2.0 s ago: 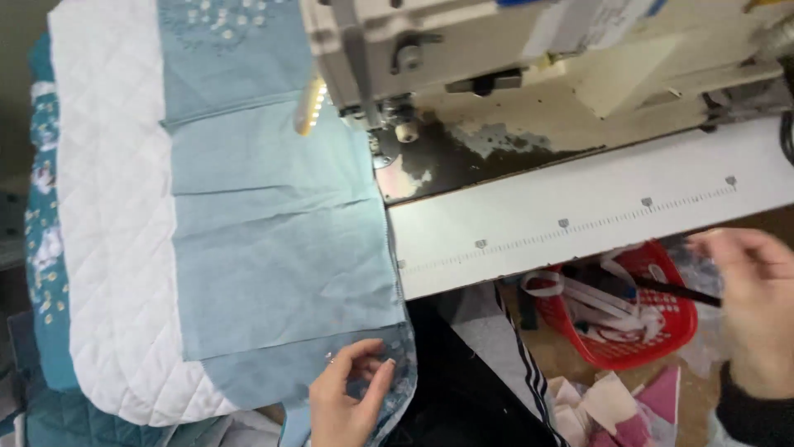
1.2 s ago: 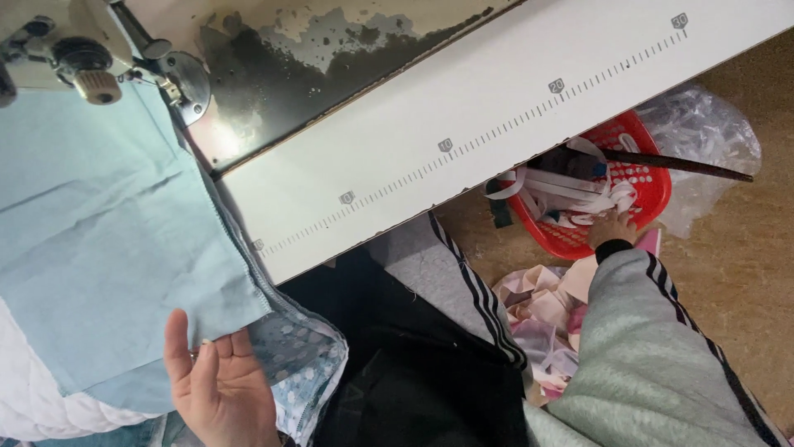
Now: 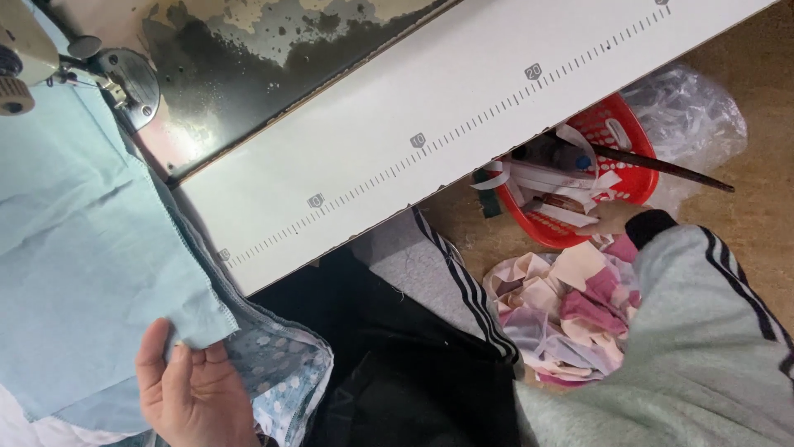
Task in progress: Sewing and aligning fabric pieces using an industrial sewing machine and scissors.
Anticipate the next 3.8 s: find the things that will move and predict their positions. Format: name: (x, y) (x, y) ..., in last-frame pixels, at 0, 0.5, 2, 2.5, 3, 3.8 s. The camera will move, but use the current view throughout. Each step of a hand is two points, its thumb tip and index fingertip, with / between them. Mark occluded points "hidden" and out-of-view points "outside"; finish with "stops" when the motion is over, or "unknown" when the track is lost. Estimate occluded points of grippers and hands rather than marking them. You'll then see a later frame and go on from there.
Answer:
white quilted cover with blue floral border: (87, 273) (76, 274) outside outside outside outside
large black scissors with red handles: hidden hidden hidden hidden (426, 102) (321, 148)
left hand: (180, 346)/(161, 322) (184, 347)/(167, 328) (57, 396)/(42, 341) (110, 379)/(96, 333) (140, 363)/(115, 329) (120, 381)/(83, 349)
right hand: (571, 235)/(588, 215) (608, 205)/(619, 189) unknown

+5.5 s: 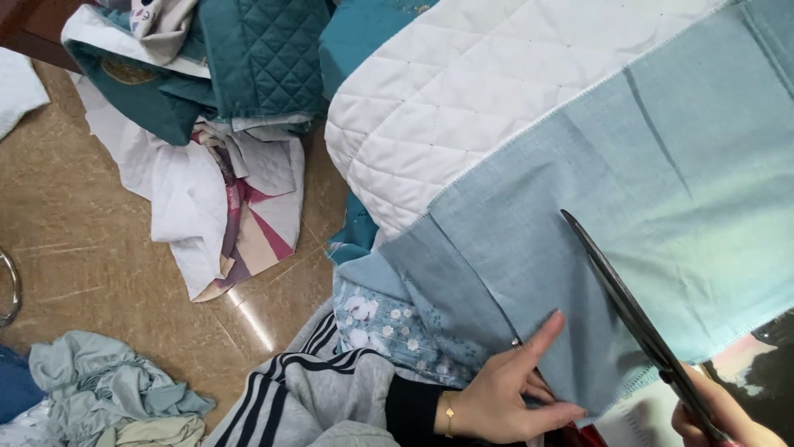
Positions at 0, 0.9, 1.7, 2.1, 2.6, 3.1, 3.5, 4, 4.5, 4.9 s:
white quilted cover with blue floral border: (546, 174) (509, 136) (539, 165) (539, 165) (566, 162) (610, 167) (603, 171) (598, 170) (584, 185) (579, 173)
large black scissors with red handles: hidden (612, 309) outside hidden hidden hidden hidden hidden hidden hidden
light blue fabric offcut: (540, 292) (528, 282) outside outside hidden hidden hidden hidden hidden hidden
left hand: (573, 416)/(556, 311) (545, 411)/(541, 319) outside outside (658, 340)/(691, 302) (677, 356)/(667, 359) (727, 358)/(711, 362) (700, 337)/(682, 328) (577, 244)/(575, 211) (555, 161)/(543, 145)

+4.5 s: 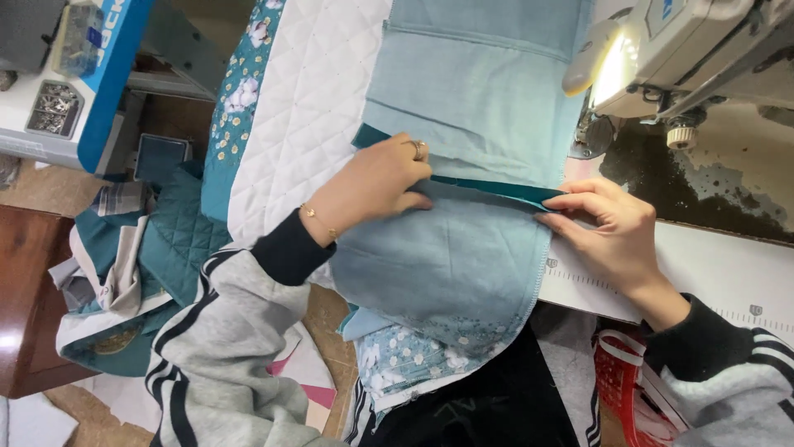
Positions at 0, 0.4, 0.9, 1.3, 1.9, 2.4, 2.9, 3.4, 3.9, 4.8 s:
white quilted cover with blue floral border: (403, 174) (393, 170) (390, 170) (394, 176) (395, 178) (385, 171) (380, 164) (378, 161) (372, 162) (387, 163)
left hand: (430, 207)/(406, 191) (364, 176)/(352, 174) (355, 155)/(352, 150) (363, 161)/(368, 156) (363, 151)/(353, 150) (358, 149)/(336, 130) (353, 146)/(341, 124) (358, 142)/(359, 143) (348, 146)/(358, 145) (364, 145)/(371, 147)
right hand: (539, 216)/(546, 203) (547, 206)/(554, 201) (552, 200)/(562, 193) (551, 199)/(563, 194) (559, 199)/(575, 199) (554, 208)/(572, 166) (414, 175)/(422, 163) (435, 164)/(429, 159) (450, 167)/(444, 162) (457, 165)/(448, 167)

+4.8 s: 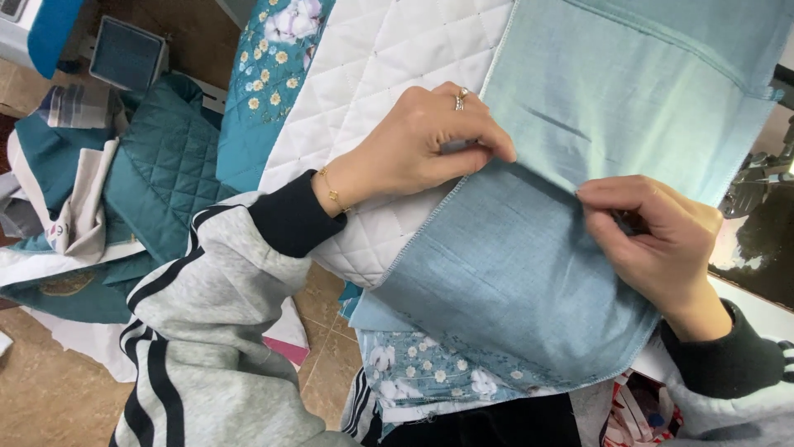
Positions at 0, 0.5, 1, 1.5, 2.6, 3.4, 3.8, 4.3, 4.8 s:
white quilted cover with blue floral border: (502, 174) (500, 174) (500, 175) (500, 178) (495, 176) (497, 163) (501, 158) (494, 159) (488, 162)
left hand: (492, 148)/(508, 158) (486, 145)/(515, 122) (494, 189)/(502, 119) (487, 168)/(499, 121) (487, 153)/(501, 136) (475, 155)/(489, 142) (470, 156)/(486, 144) (471, 158)/(484, 139) (468, 157)/(479, 140)
right hand: (595, 197)/(586, 199) (590, 202)/(595, 183) (577, 193)/(577, 176) (573, 194)/(585, 187) (569, 210)/(590, 191) (669, 271)/(691, 247) (703, 278)/(719, 293) (682, 276)/(729, 259) (539, 194)/(545, 170)

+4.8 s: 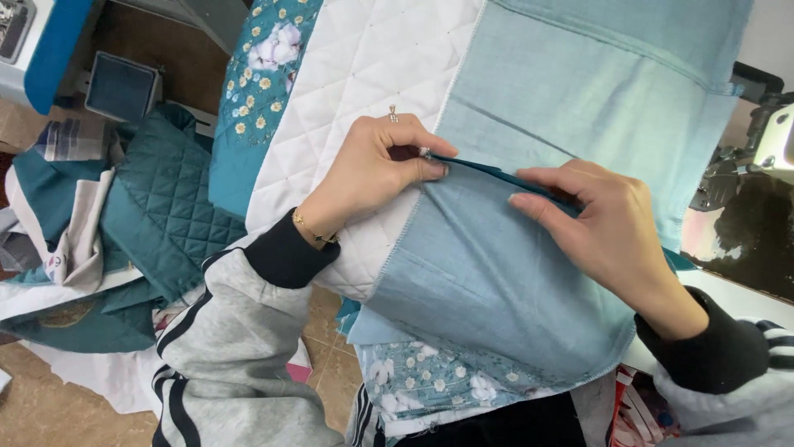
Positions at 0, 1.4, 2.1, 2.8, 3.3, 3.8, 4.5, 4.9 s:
white quilted cover with blue floral border: (465, 174) (462, 183) (460, 187) (470, 181) (452, 182) (391, 235) (489, 87) (508, 84)
left hand: (446, 170)/(455, 153) (437, 165)/(466, 163) (446, 157)/(461, 160) (469, 177)/(464, 174) (415, 163)/(416, 170) (330, 382)/(338, 423) (693, 196)/(695, 168) (704, 194)/(712, 190)
right hand: (515, 201)/(520, 178) (547, 190)/(539, 194) (543, 189)/(540, 198) (540, 203)/(545, 200) (501, 191)/(508, 205) outside (717, 265)/(713, 271) (706, 256)/(708, 262)

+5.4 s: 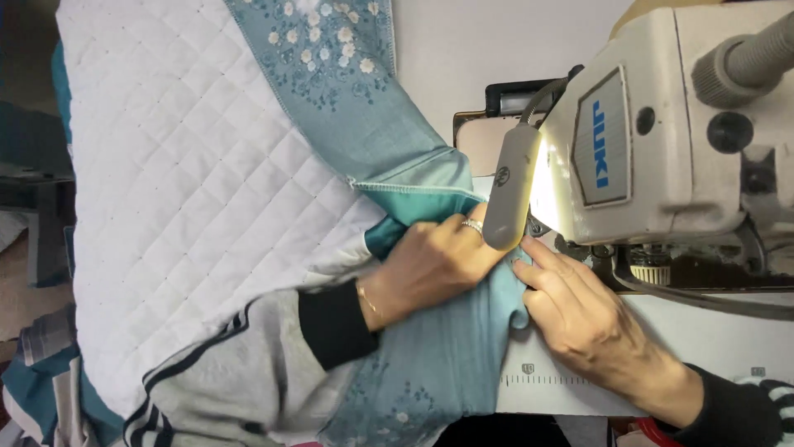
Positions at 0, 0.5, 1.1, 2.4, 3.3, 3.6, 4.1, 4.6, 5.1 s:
white quilted cover with blue floral border: (279, 205) (280, 196) (281, 215) (294, 268) (280, 200) (279, 198) (276, 251) (281, 265) (319, 288)
left hand: (502, 239)/(520, 228) (463, 220)/(455, 249) (464, 219)/(458, 252) outside (326, 194)/(367, 166) (408, 347)/(432, 264) (437, 407)/(436, 417) (501, 416)/(510, 422) outside/(511, 443)
right hand: (534, 295)/(533, 304) (530, 274)/(539, 292) (523, 273)/(535, 279) (527, 228)/(532, 242) (518, 268)/(535, 243) (475, 366)/(483, 316) (500, 397)/(468, 404) (510, 403)/(529, 443) (538, 403)/(550, 436)

